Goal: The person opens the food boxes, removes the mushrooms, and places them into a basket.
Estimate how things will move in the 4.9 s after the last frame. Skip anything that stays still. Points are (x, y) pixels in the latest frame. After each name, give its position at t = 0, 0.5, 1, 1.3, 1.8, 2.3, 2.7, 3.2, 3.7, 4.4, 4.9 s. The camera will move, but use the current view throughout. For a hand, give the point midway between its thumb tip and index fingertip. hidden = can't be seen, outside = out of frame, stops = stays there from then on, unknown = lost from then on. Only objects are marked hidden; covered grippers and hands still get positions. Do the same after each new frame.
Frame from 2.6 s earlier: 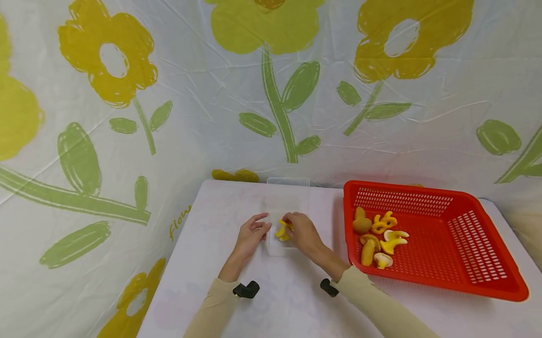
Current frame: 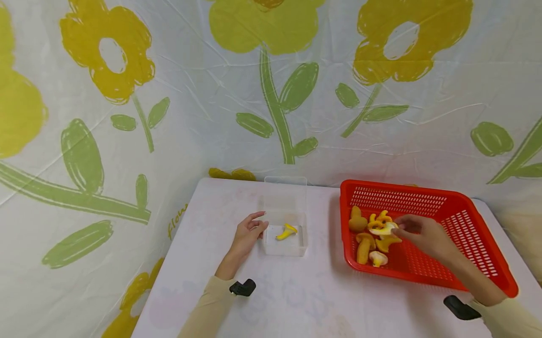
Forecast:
yellow chanterelle mushroom: (384, 229) (394, 249) (401, 263) (402, 276) stops
right hand: (402, 230) (410, 247) (412, 250) (407, 241) (386, 227) (361, 218) (340, 213) (318, 213) (300, 218) (294, 230) (294, 232)

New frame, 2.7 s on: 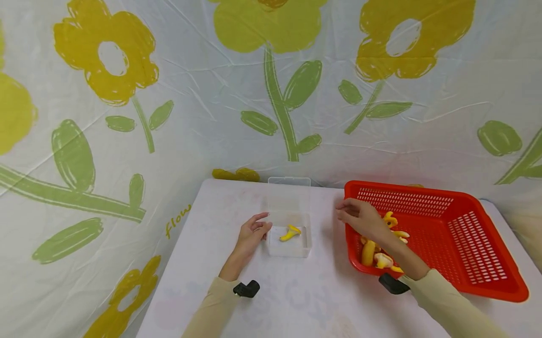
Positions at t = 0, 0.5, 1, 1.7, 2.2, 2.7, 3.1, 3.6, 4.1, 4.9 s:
yellow chanterelle mushroom: (291, 234) (291, 234) (291, 234) (287, 235) (287, 236) (290, 230) (302, 223) (326, 217) (358, 218) (397, 233)
right hand: (344, 212) (321, 211) (304, 217) (297, 230) (297, 231) (302, 226) (315, 220) (339, 215) (372, 217) (413, 233)

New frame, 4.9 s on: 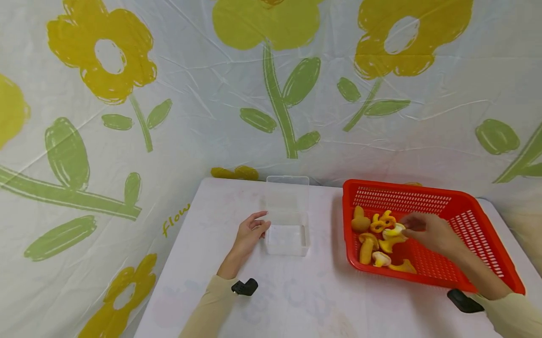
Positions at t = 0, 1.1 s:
yellow chanterelle mushroom: (394, 231) (402, 254)
right hand: (410, 230) (417, 251)

